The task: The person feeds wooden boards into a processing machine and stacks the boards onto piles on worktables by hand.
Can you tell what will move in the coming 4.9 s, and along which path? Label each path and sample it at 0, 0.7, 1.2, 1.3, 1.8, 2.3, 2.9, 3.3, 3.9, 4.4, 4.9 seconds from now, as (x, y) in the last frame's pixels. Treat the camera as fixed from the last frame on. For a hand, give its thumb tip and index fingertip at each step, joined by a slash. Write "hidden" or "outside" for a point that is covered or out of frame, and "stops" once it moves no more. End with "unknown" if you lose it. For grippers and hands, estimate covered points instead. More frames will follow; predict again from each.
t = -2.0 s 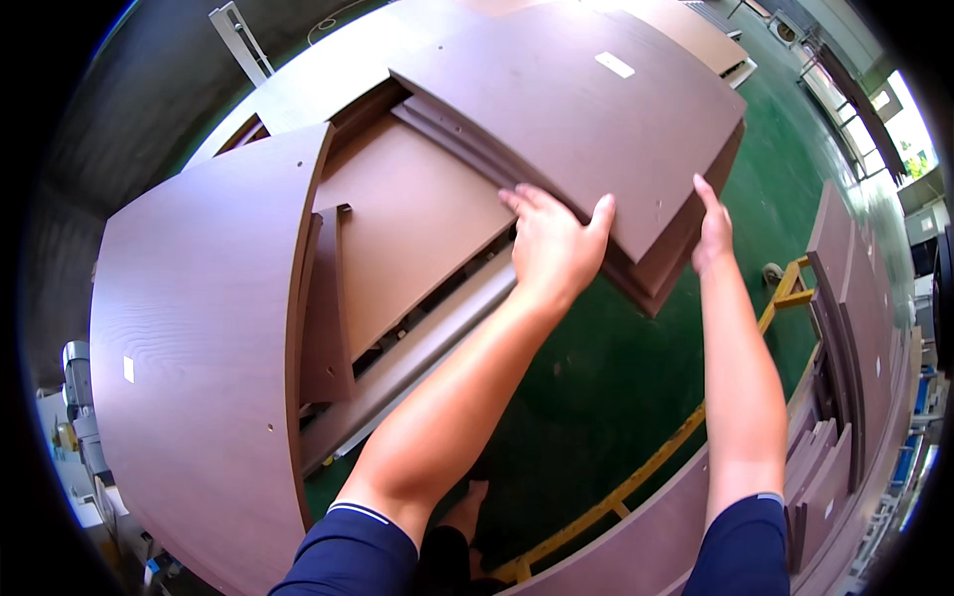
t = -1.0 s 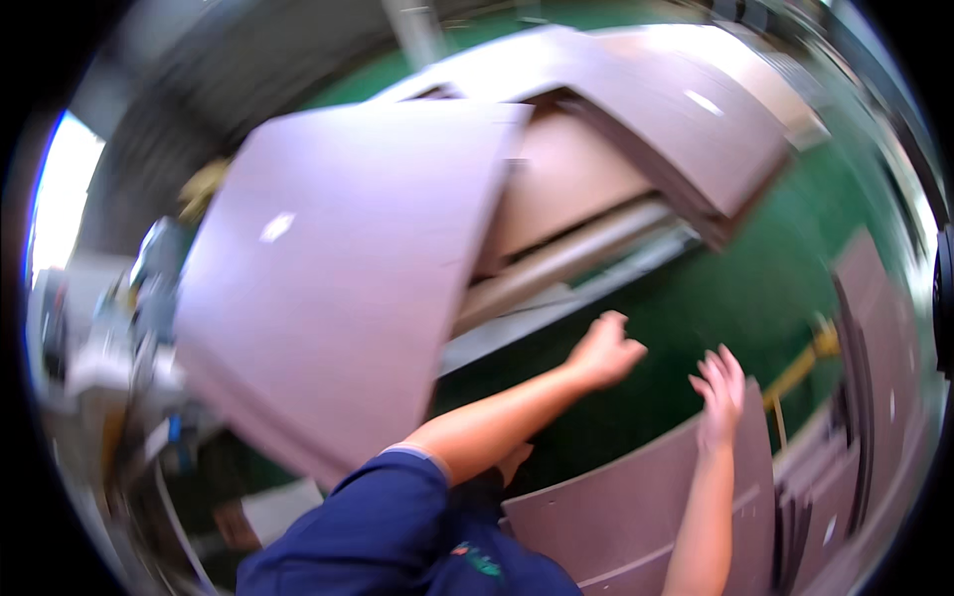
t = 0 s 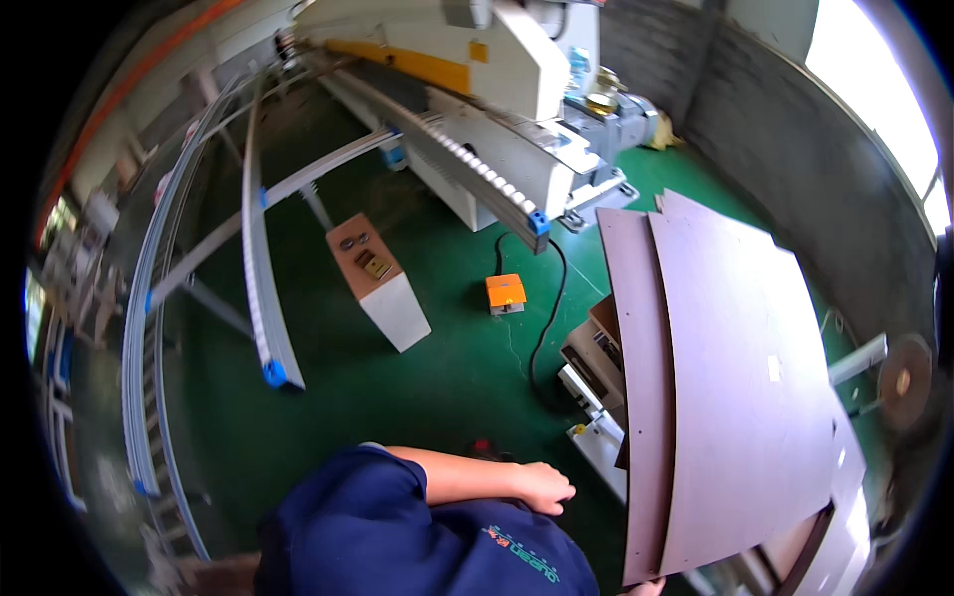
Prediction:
brown board with colorful stickers: hidden outside outside outside outside outside outside outside (786, 593) (828, 559) (828, 559)
left hand: (557, 514)/(559, 503) outside outside outside outside outside/(646, 592) (793, 552)/(777, 539) (807, 526)/(798, 513) (782, 557)/(780, 551) (731, 571)/(727, 573) outside
right hand: (654, 569)/(660, 564) outside outside outside outside outside outside outside outside (790, 536)/(783, 536) outside

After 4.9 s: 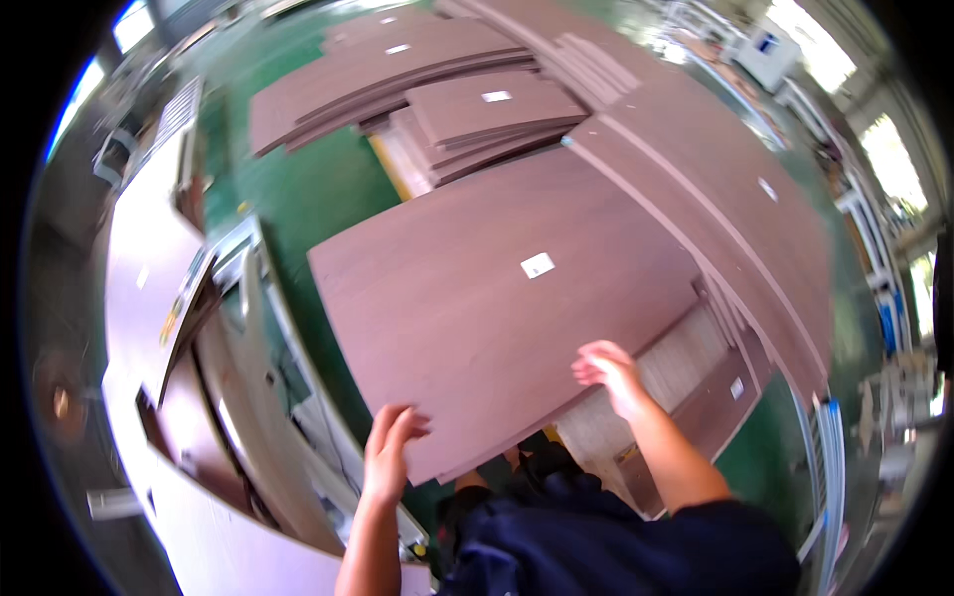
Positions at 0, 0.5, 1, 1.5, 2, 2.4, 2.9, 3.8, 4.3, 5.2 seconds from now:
pair of large brown boards: (723, 201) (723, 201) (723, 201) (723, 201) (723, 201) (723, 201) (723, 201) (821, 299) (800, 344) (729, 354)
left hand: (411, 409)/(423, 403) (414, 588)/(407, 577) outside outside outside outside outside (593, 104)/(556, 111) (653, 182)/(619, 189) (404, 271)/(398, 293)
right hand: (588, 353)/(581, 351) (413, 461)/(407, 464) outside outside outside (427, 590)/(425, 588) (606, 440)/(598, 440) (777, 438)/(782, 427) (765, 499)/(768, 484) (753, 503)/(762, 474)

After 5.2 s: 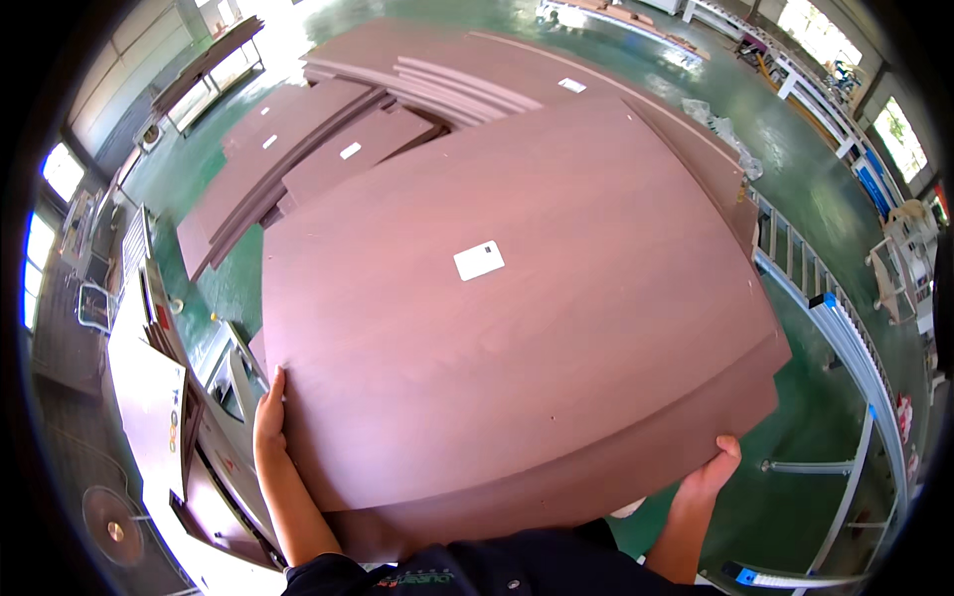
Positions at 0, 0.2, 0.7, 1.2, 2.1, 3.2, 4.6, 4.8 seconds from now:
pair of large brown boards: (507, 328) (457, 334) (438, 359) (438, 332) (442, 303) (373, 384) stops
left hand: (277, 370)/(294, 384) (255, 411)/(274, 420) (270, 455)/(287, 467) (289, 445)/(307, 457) (316, 423)/(297, 436) (468, 480)/(434, 471) outside outside
right hand: (721, 441)/(722, 402) (702, 412)/(698, 375) (667, 399)/(660, 368) (647, 375)/(639, 353) (615, 325)/(610, 321) (495, 318)/(502, 294) outside outside

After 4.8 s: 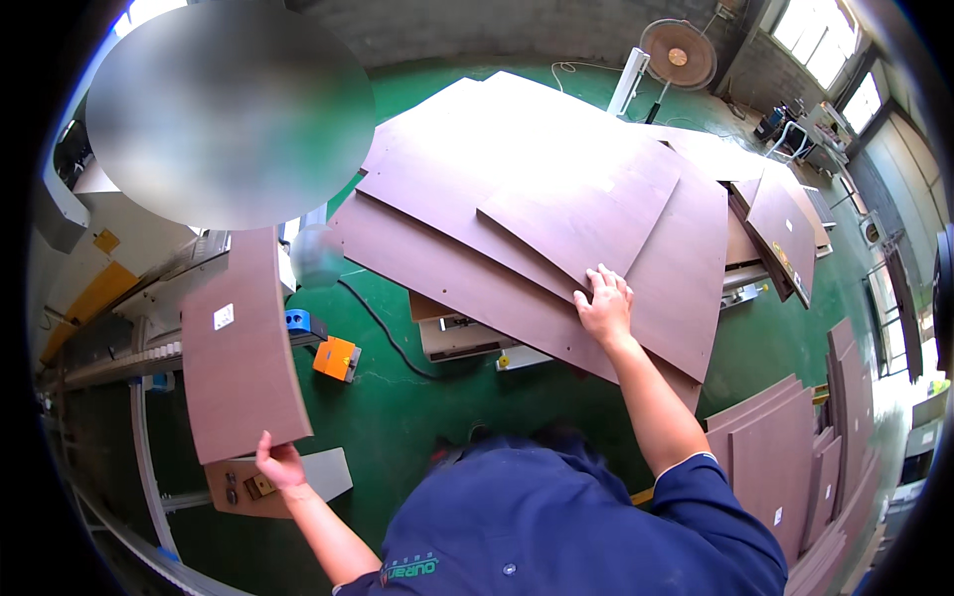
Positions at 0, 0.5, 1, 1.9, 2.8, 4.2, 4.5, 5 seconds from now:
small notched brown board: (584, 209) (584, 209) (584, 209) hidden (667, 233) (760, 240) hidden hidden
small notched brown board: (241, 350) (445, 265) (608, 200) (596, 193) (709, 220) (778, 227) (785, 218) (785, 218)
left hand: (264, 437)/(261, 420) (411, 414)/(388, 368) (542, 296)/(534, 274) (499, 203)/(473, 189) (641, 272)/(613, 238) (626, 294)/(622, 281) (626, 305)/(622, 293) (442, 375)/(435, 374)
right hand: (577, 294)/(590, 272) (498, 283)/(504, 269) (616, 247)/(625, 242) (600, 264)/(618, 264) (708, 297)/(723, 298) (779, 290)/(779, 290) (751, 284)/(744, 283) (642, 255)/(640, 240)

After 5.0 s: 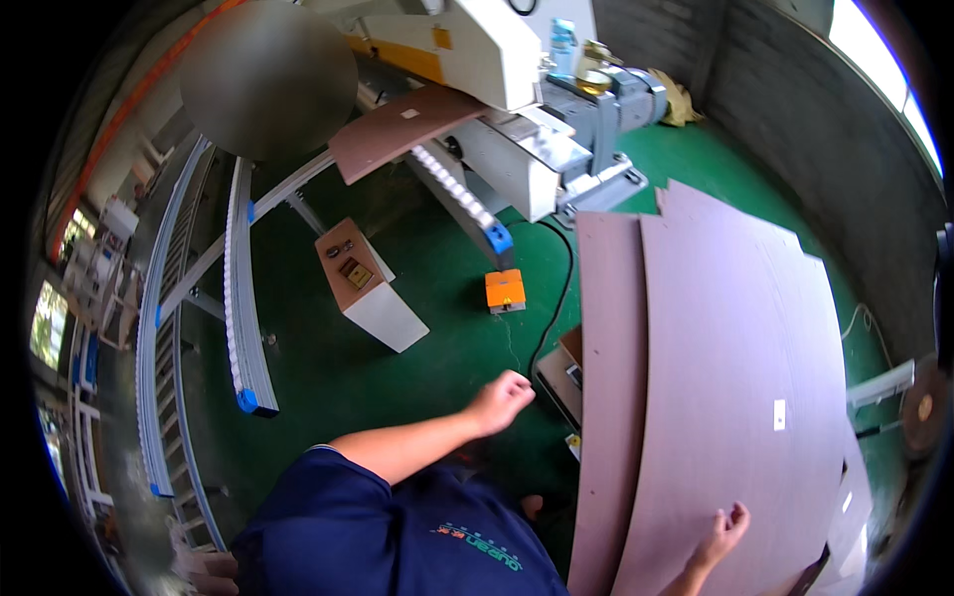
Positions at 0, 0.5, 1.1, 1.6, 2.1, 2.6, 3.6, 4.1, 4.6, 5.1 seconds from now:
small rectangular brown board: (405, 127) (381, 144) (435, 188) (550, 291) (772, 508) outside outside stops
large brown board with white label: (738, 410) (738, 410) (738, 410) (738, 410) (738, 410) (738, 410) (738, 410) (720, 422) (721, 410) (707, 412)
left hand: (522, 388)/(521, 382) (355, 203)/(371, 212) (422, 270)/(438, 263) (416, 335)/(456, 321) (647, 501)/(672, 498) (706, 569)/(712, 565) (668, 517)/(670, 519) (665, 278)/(653, 251) (670, 234)/(650, 217) (608, 236)/(605, 218)
right hand: (721, 516)/(737, 505) (623, 445)/(640, 433) (527, 400)/(535, 390) (546, 369)/(559, 351) (672, 576)/(703, 559) outside outside outside outside outside

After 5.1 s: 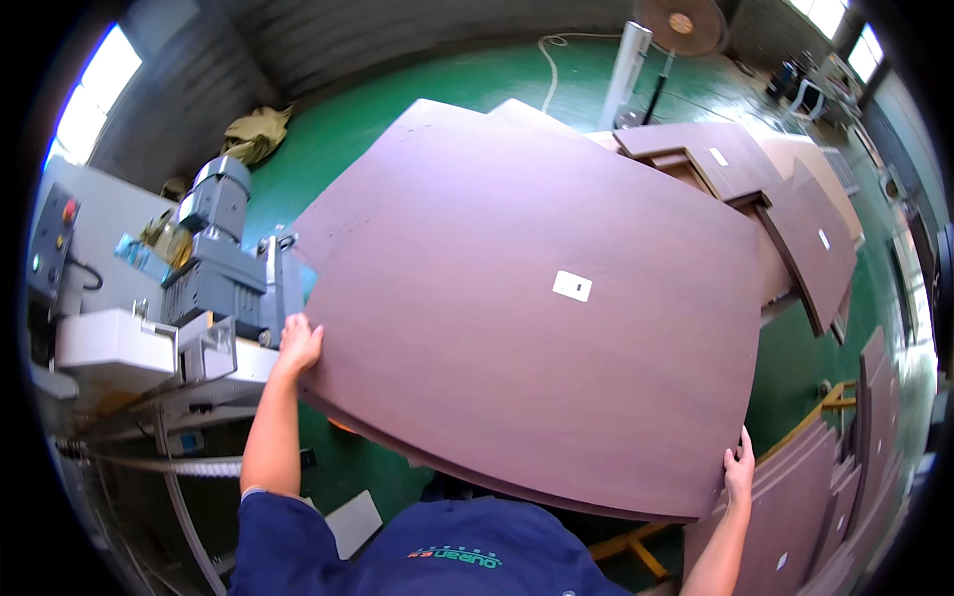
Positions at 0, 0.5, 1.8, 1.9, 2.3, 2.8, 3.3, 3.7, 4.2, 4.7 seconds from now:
large brown board with white label: (537, 305) (570, 327) (670, 485) (680, 496) (702, 522) (719, 550) (700, 518) (731, 549) (744, 553) (759, 546)
left hand: (319, 328)/(302, 319) (351, 257)/(354, 274) (573, 318)/(545, 315) (613, 314)/(582, 310) (709, 297)/(680, 289) (739, 359)/(712, 352) (739, 386)/(714, 378) (726, 409)/(702, 401) (748, 421)/(728, 416) (756, 454)/(738, 457)
right hand: (728, 448)/(739, 425) (716, 434)/(704, 444) outside outside outside outside outside outside outside outside

